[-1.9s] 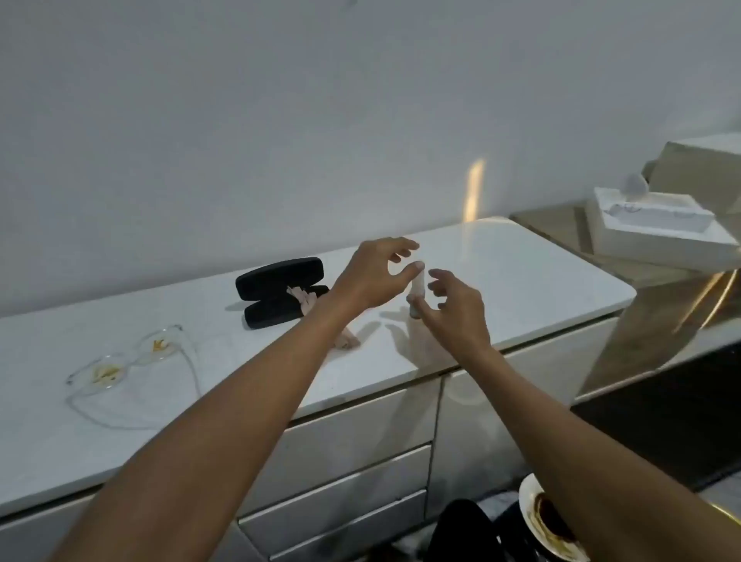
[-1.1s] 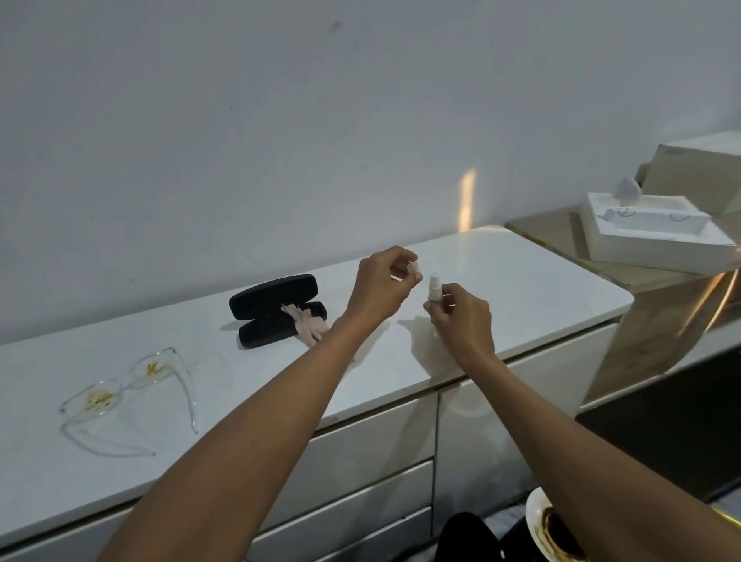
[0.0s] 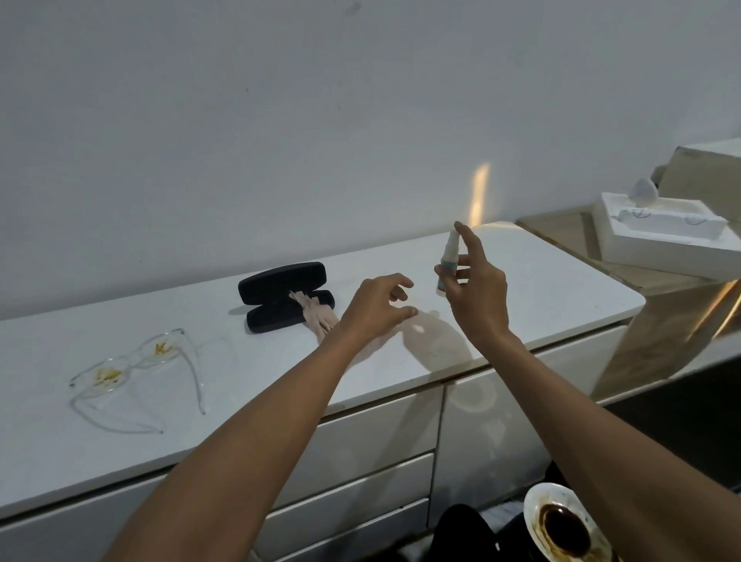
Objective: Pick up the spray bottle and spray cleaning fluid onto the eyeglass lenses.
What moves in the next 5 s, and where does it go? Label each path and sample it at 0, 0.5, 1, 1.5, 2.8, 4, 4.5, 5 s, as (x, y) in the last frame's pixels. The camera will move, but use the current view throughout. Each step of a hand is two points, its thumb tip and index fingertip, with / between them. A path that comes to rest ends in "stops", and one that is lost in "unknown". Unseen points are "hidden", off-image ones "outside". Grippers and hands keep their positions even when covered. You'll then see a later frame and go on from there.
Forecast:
small spray bottle: (448, 263) (301, 269) (212, 305) (227, 307) (199, 322) (189, 314) (134, 337) (130, 339)
clear-framed eyeglasses: (134, 364) (134, 364) (134, 364) (145, 355) (147, 314) (145, 309) (143, 311) (137, 313)
left hand: (416, 311)/(411, 288) (249, 301)/(246, 284) (46, 414)/(71, 387) (83, 388)/(80, 369) (77, 335)/(71, 327) (74, 329)/(67, 325) (72, 331)/(65, 327) (62, 334)/(55, 330)
right hand: (440, 265)/(459, 224) (298, 275)/(296, 234) (215, 311)/(203, 267) (228, 314)/(219, 272) (192, 320)/(176, 288) (184, 306)/(179, 285) (126, 333)/(96, 300) (122, 333)/(107, 306)

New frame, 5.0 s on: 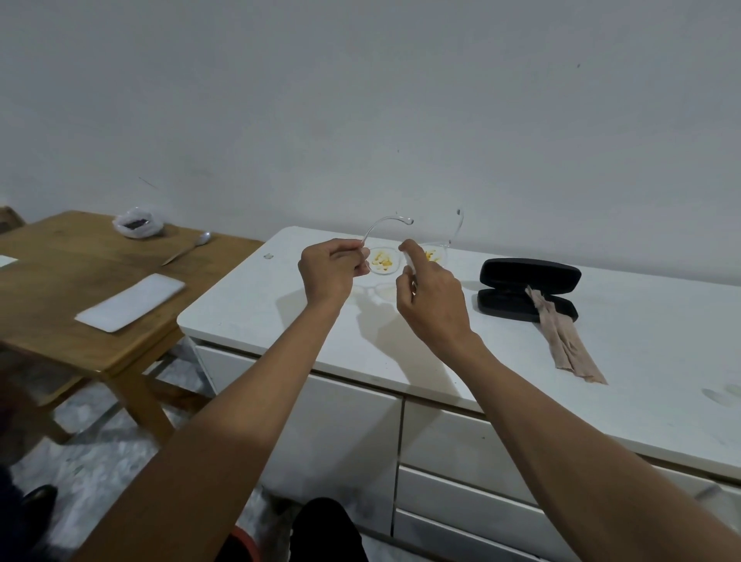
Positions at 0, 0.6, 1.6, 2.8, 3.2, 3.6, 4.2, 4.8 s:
small spray bottle: (411, 278) (464, 277) (465, 270) (425, 276) (511, 265) (697, 295) outside outside
clear-framed eyeglasses: (406, 257) (401, 246) (414, 240) (420, 238) (431, 237) (480, 251) (513, 272) (498, 270)
left hand: (364, 255)/(359, 249) (359, 248)/(353, 242) (371, 240)/(365, 234) (377, 238)/(371, 231) (389, 237)/(384, 230) (437, 250)/(431, 242) (469, 268)/(466, 260) (455, 266)/(450, 258)
right hand: (407, 271)/(403, 244) (471, 267)/(464, 249) (458, 265)/(456, 239) (417, 270)/(415, 249) (504, 264)/(529, 233) (684, 285)/(717, 268) outside (641, 322)/(635, 306)

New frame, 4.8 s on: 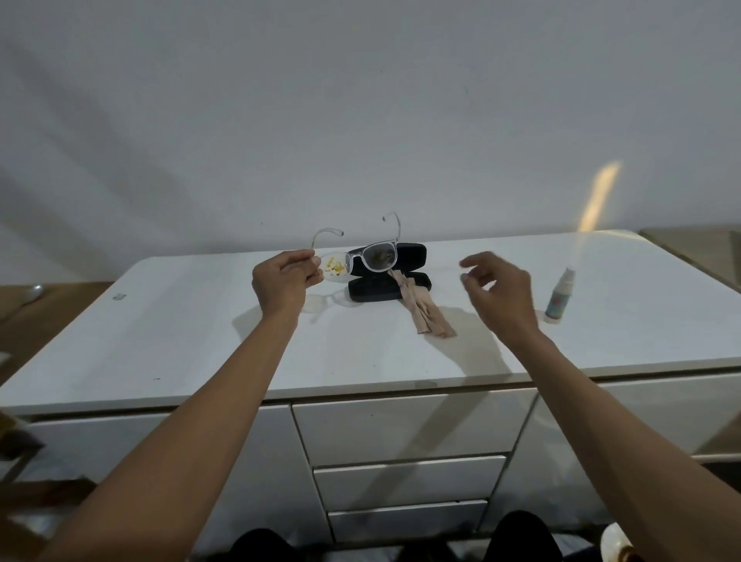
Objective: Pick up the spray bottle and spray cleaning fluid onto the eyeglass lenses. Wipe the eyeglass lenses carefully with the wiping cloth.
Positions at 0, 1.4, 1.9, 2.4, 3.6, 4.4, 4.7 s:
clear-framed eyeglasses: (357, 260) (337, 250) (320, 250) (323, 247) (330, 238) (326, 241) (331, 232)
beige wiping cloth: (423, 307) (364, 255) (348, 261) (336, 250) (342, 238) (344, 239) (341, 232)
left hand: (317, 264)/(311, 257) (294, 260)/(291, 252) (276, 261)/(272, 254) (279, 256)/(275, 251) (286, 243)/(283, 238) (284, 248)/(280, 242) (288, 240)/(285, 236)
right hand: (469, 278)/(462, 266) (364, 242)/(357, 238) (356, 245)/(348, 237) (353, 233)/(355, 224) (345, 229)/(356, 225) (362, 227)/(367, 221) (346, 217)/(352, 212)

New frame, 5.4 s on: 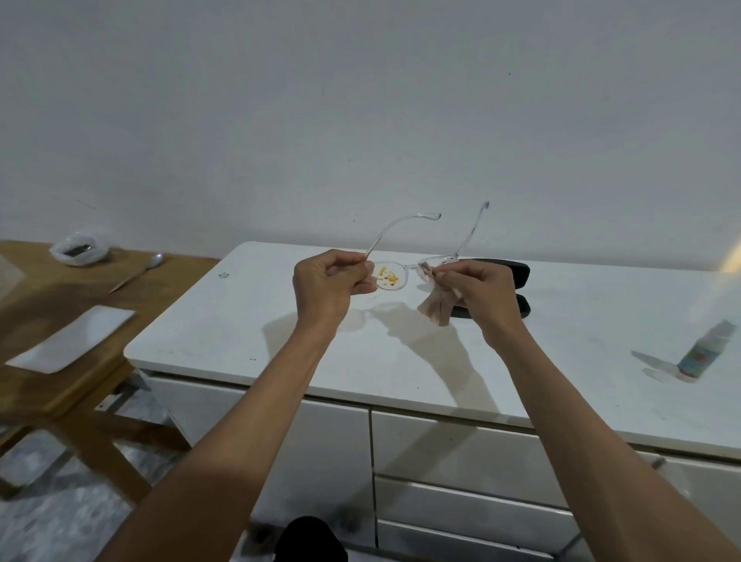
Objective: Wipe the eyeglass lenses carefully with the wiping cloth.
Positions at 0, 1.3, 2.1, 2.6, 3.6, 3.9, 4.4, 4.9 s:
clear-framed eyeglasses: (411, 270) (421, 264) (418, 240) (406, 239) (391, 226) (396, 222) (400, 221) (402, 233)
beige wiping cloth: (439, 298) (440, 286) (404, 266) (381, 261) (361, 259) (370, 241) (372, 249) (372, 265)
left hand: (369, 270)/(364, 264) (379, 265)/(375, 259) (373, 248)/(371, 242) (362, 246)/(359, 243) (343, 240)/(341, 234) (352, 237)/(347, 233) (358, 238)/(354, 233) (354, 241)/(349, 237)
right hand: (443, 280)/(437, 279) (450, 269)/(433, 266) (422, 251)/(419, 247) (394, 252)/(386, 242) (367, 250)/(358, 243) (384, 232)/(378, 224) (372, 236)/(364, 230) (379, 249)/(371, 251)

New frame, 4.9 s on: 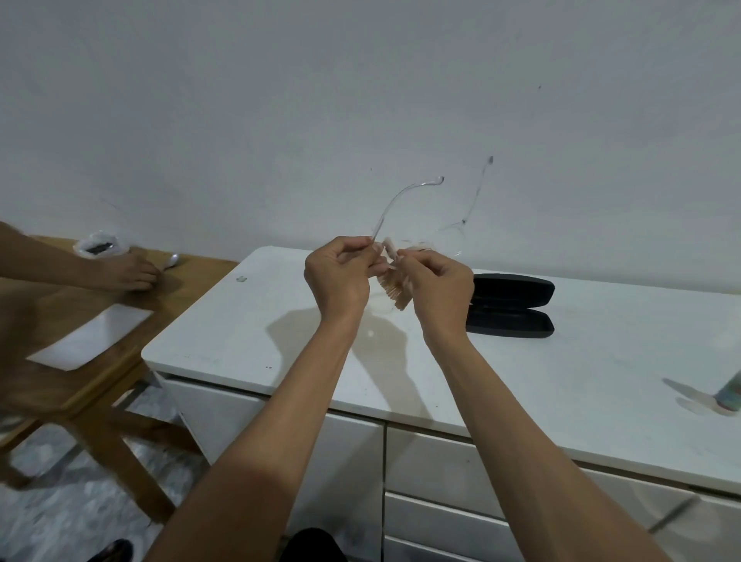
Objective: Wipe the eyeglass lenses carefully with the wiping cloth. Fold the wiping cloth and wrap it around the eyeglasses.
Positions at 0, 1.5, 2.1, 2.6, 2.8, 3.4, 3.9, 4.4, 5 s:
clear-framed eyeglasses: (426, 246) (420, 232) (407, 243) (375, 244) (351, 258) (339, 303) stops
beige wiping cloth: (395, 278) (397, 248) (380, 278) (402, 294) (432, 295) (452, 293) (486, 265) (521, 268) (526, 287)
left hand: (376, 252)/(372, 248) (375, 243)/(372, 243) (356, 252)/(358, 248) (330, 248)/(330, 250) (308, 267)/(312, 263) (300, 313)/(308, 308) (303, 306)/(317, 265) (524, 233)/(527, 225) (520, 240)/(506, 237)
right hand: (402, 262)/(394, 263) (408, 235)/(400, 226) (379, 262)/(369, 262) (405, 281)/(396, 282) (437, 283)/(424, 280) (444, 289)/(445, 286) (463, 255)/(464, 254) (537, 227)/(534, 235) (584, 240)/(574, 245)

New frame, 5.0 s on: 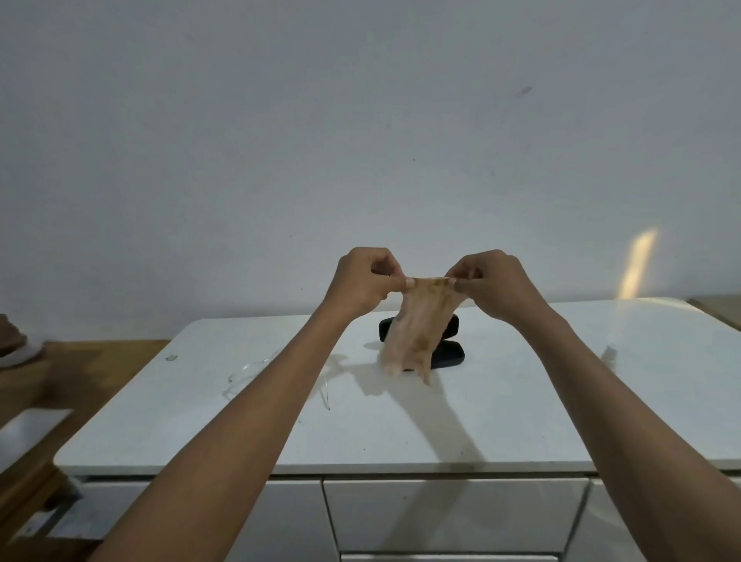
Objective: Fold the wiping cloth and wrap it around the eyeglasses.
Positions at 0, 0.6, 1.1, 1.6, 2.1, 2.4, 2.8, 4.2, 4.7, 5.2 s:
beige wiping cloth: (419, 324) (429, 327) (423, 331) (423, 413) stops
left hand: (406, 286)/(394, 285) (403, 299)/(397, 300) (391, 300)/(392, 298) (402, 450)/(400, 444) (418, 406)/(392, 393) (414, 413)/(392, 392) (417, 413)/(394, 388) (399, 408)/(393, 385) (396, 419)/(391, 410) (400, 398)/(403, 373)
right hand: (455, 279)/(449, 284) (465, 291)/(460, 296) (462, 296)/(457, 300) (473, 429)/(456, 433) (449, 378)/(440, 366) (447, 388)/(438, 378) (442, 391)/(436, 377) (435, 396)/(432, 394) (434, 426)/(431, 386) (437, 406)/(435, 383)

